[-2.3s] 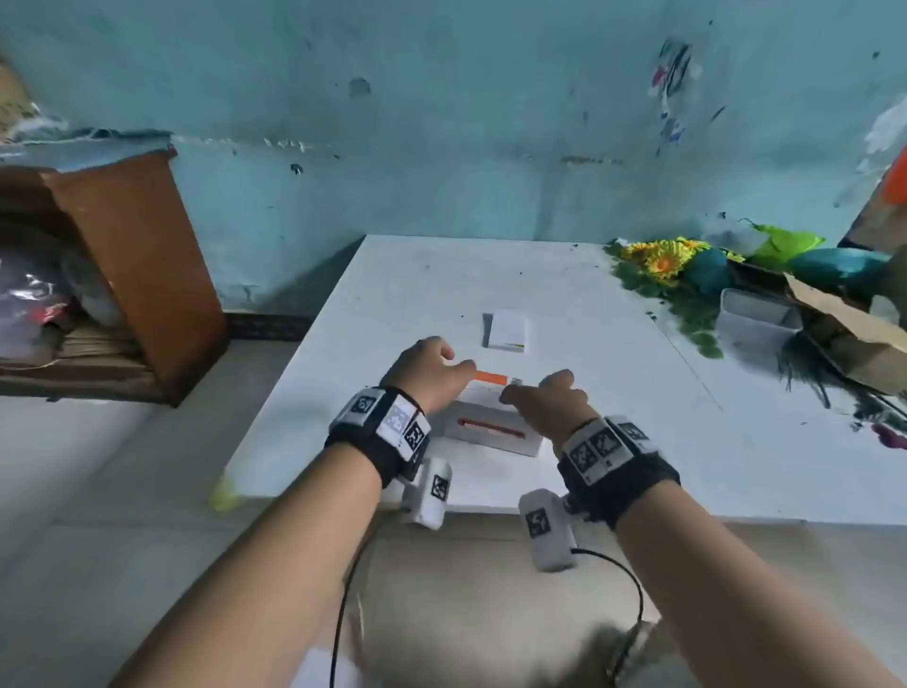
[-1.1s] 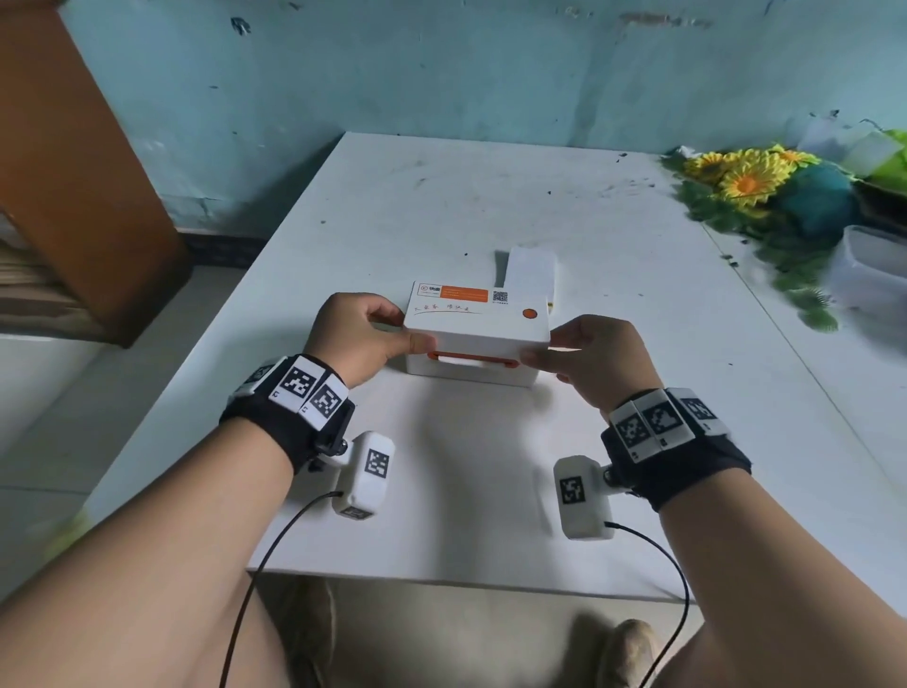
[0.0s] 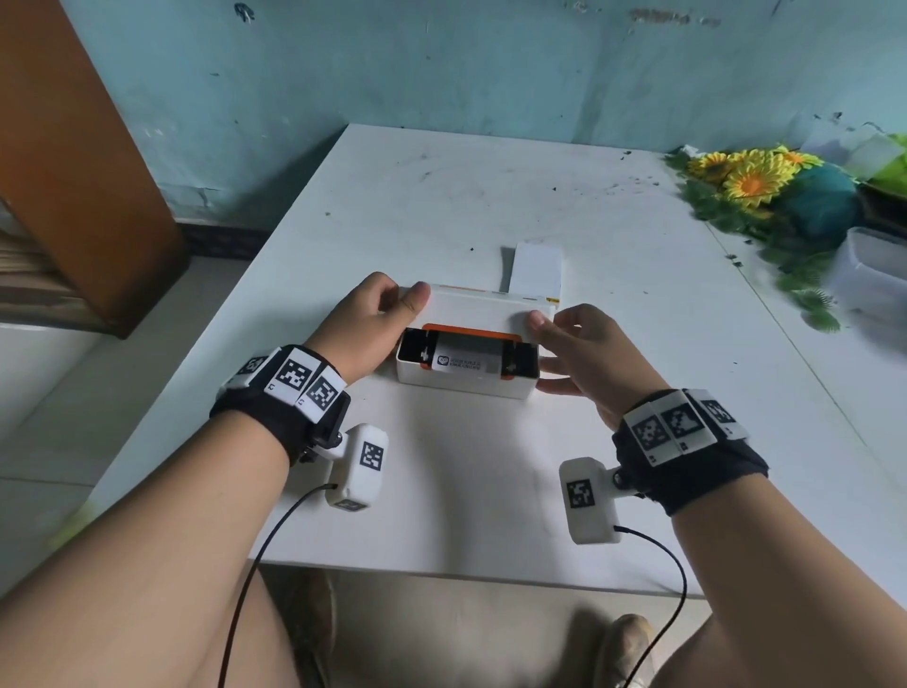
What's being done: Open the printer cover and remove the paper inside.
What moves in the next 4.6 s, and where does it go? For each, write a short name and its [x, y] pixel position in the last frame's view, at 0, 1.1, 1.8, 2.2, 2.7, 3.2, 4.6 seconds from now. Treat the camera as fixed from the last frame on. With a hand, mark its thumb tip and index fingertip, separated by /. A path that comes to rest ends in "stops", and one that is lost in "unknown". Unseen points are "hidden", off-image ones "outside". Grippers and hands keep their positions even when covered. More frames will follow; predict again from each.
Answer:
white and orange label printer: [469, 343] [445, 320] [444, 324] [445, 324] [465, 340] [471, 360] [468, 367]
stack of folded white label paper: [536, 270] [536, 270] [541, 268] [541, 259] [544, 250] [542, 262] [550, 297]
left hand: [430, 279]/[399, 313] [378, 245]/[363, 289] [380, 248]/[364, 293] [373, 247]/[366, 309] [396, 256]/[402, 322] [436, 288]/[404, 294] [444, 338]/[389, 353]
right hand: [530, 313]/[546, 334] [536, 321]/[536, 314] [518, 328]/[547, 340] [543, 289]/[547, 305] [561, 251]/[557, 282] [553, 262]/[539, 301] [536, 330]/[542, 335]

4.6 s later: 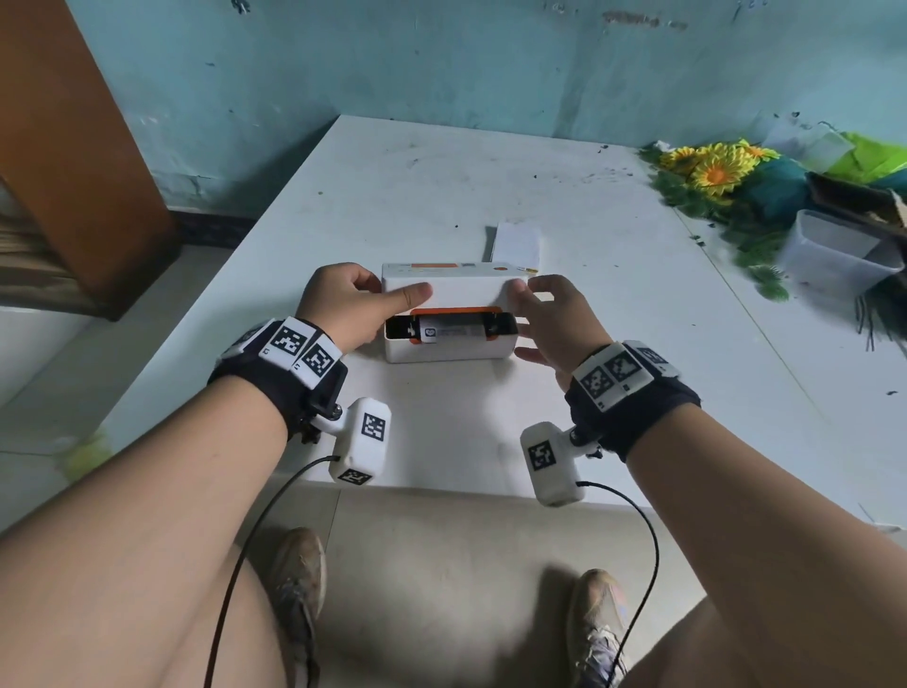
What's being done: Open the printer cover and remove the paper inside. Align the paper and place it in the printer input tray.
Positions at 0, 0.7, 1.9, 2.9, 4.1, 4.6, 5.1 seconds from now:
white and orange label printer: [451, 314] [447, 292] [459, 301] [471, 302] [600, 302] [633, 273] [633, 273]
printed shipping label: [452, 329] [441, 314] [595, 327] [696, 331] stops
left hand: [428, 284]/[379, 300] [408, 228]/[384, 282] [404, 221]/[401, 279] [413, 216]/[414, 282] [535, 266]/[533, 309] [476, 254]/[491, 279] [475, 254]/[487, 262]
right hand: [511, 280]/[518, 288] [474, 340]/[446, 338] [632, 338]/[595, 336] [508, 336]/[503, 296] [527, 363]/[566, 334] [546, 315]/[554, 326] [534, 273]/[542, 263]

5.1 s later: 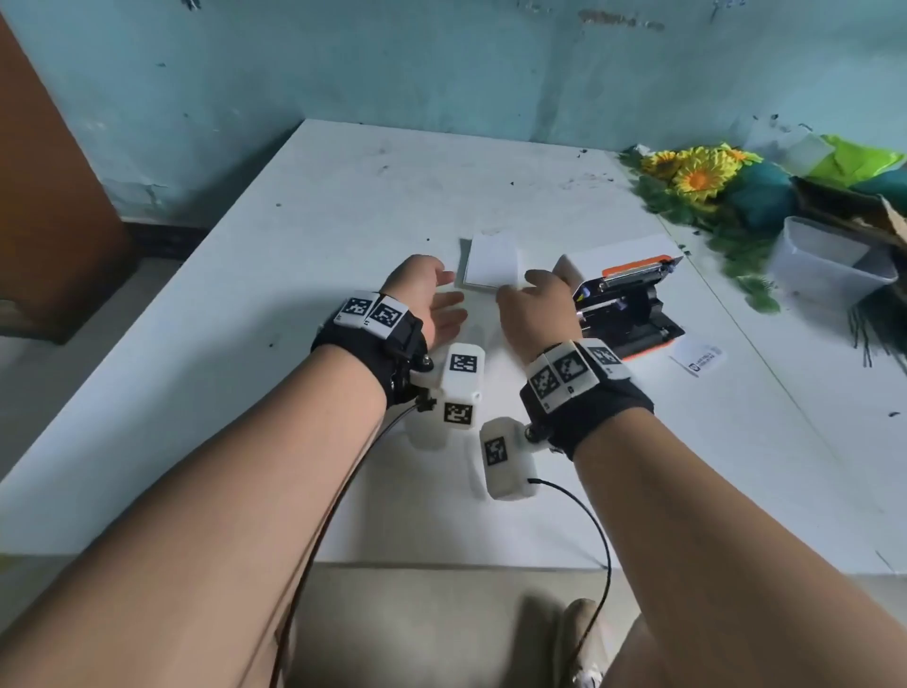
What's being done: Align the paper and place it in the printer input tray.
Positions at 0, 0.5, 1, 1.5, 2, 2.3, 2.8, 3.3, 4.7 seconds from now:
white and orange label printer: [621, 299] [621, 299] [621, 299] [621, 299] [621, 299] [621, 299] [621, 299] [602, 313] [466, 344]
stack of folded white label paper: [490, 261] [487, 258] [478, 246] [480, 241] [476, 239] [482, 237] [484, 237] [512, 240] [449, 254]
left hand: [444, 275]/[458, 282] [441, 265]/[443, 294] [438, 261]/[444, 282] [449, 266]/[456, 266] [454, 264]/[442, 259] [460, 261]/[440, 261] [469, 265]/[474, 254] [550, 261]/[505, 252] [408, 246]/[440, 272]
right hand: [510, 295]/[520, 282] [481, 307]/[483, 306] [482, 289]/[478, 295] [472, 293]/[457, 287] [483, 267]/[486, 248] [476, 280]/[480, 256] [498, 263]/[492, 238] [614, 302]/[617, 304] [552, 271]/[500, 301]

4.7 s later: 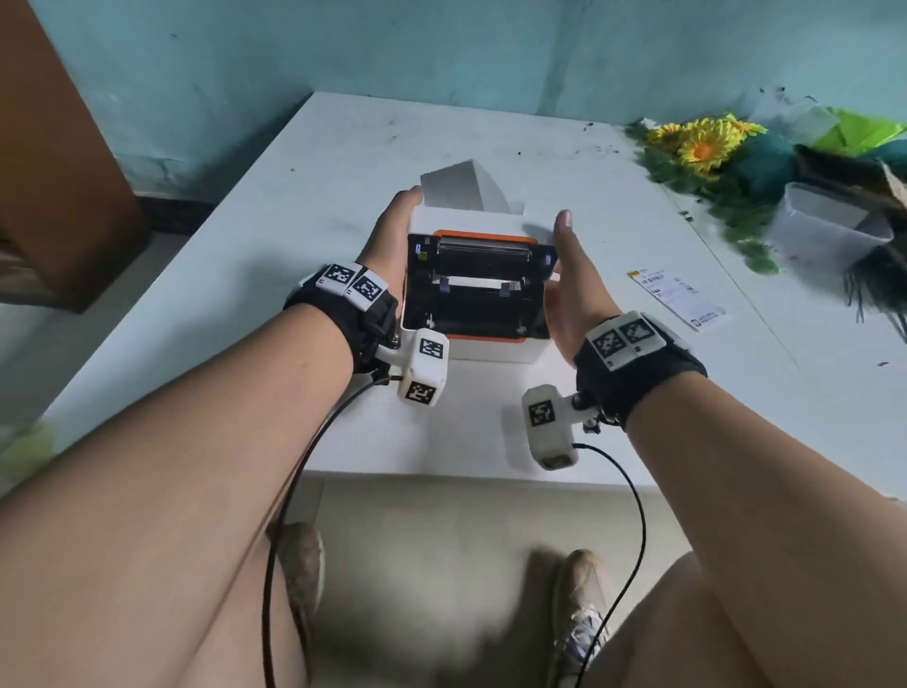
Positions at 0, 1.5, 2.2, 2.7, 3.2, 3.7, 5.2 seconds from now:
stack of folded white label paper: [465, 190] [491, 205] [487, 208] [479, 207] [470, 206] [476, 206] [494, 210]
left hand: [424, 193]/[453, 219] [440, 191]/[468, 234] [440, 198]/[476, 247] [438, 199]/[475, 253] [437, 196]/[468, 242] [435, 197]/[474, 248] [452, 216]/[463, 260]
right hand: [560, 214]/[510, 245] [522, 220]/[489, 258] [536, 216]/[498, 243] [534, 216]/[494, 249] [533, 218]/[496, 259] [528, 221]/[499, 258] [530, 223]/[500, 272]

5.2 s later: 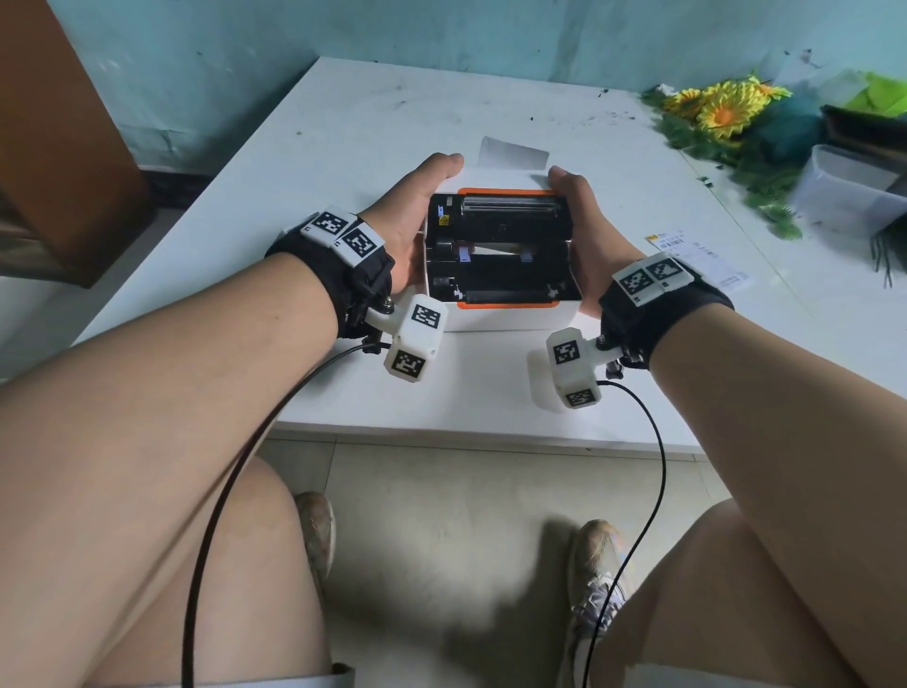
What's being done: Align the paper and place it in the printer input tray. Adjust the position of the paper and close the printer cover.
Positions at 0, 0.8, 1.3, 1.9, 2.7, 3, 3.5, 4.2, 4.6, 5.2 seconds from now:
stack of folded white label paper: [512, 157] [516, 160] [512, 162] [511, 162] [506, 169] [504, 170] [499, 169] [488, 260] stops
left hand: [467, 165]/[478, 214] [471, 175]/[473, 213] [470, 175]/[477, 220] [472, 175]/[471, 213] [464, 175]/[467, 204] [456, 163]/[444, 210] [439, 161]/[449, 215] [432, 167]/[419, 210] [443, 159]/[424, 210] [437, 160]/[419, 208]

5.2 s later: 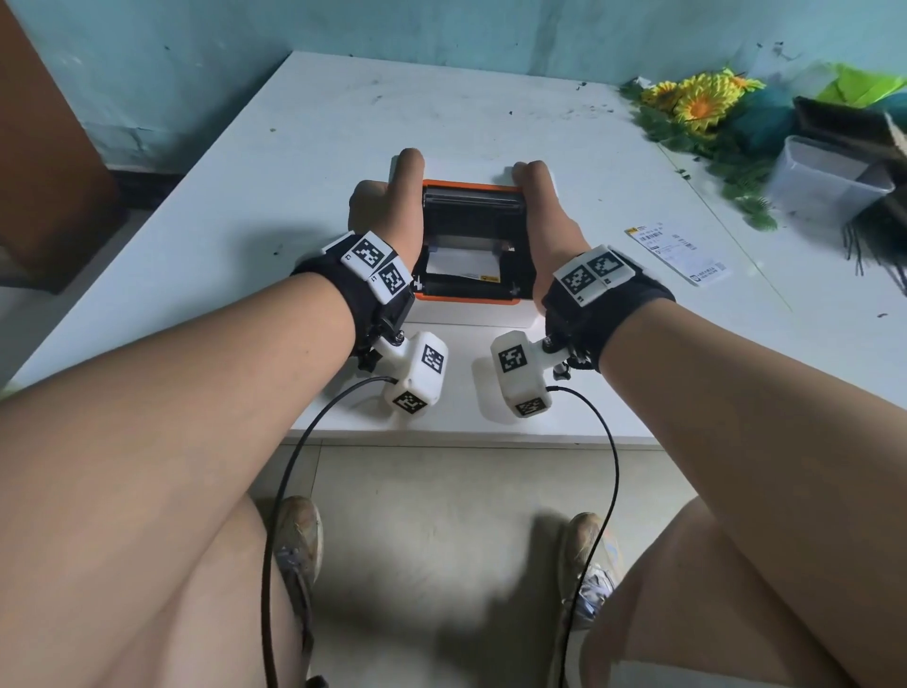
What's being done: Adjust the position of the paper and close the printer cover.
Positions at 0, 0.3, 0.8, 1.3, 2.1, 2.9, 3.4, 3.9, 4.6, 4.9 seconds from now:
stack of folded white label paper: [463, 262] [465, 264] [464, 268] [462, 275] [462, 281] stops
left hand: [412, 155]/[395, 205] [416, 149]/[404, 204] [407, 158]/[404, 206] [416, 155]/[410, 204] [415, 150]/[417, 200] [413, 155]/[420, 201] [416, 159]/[419, 203] [432, 150]/[436, 192] stops

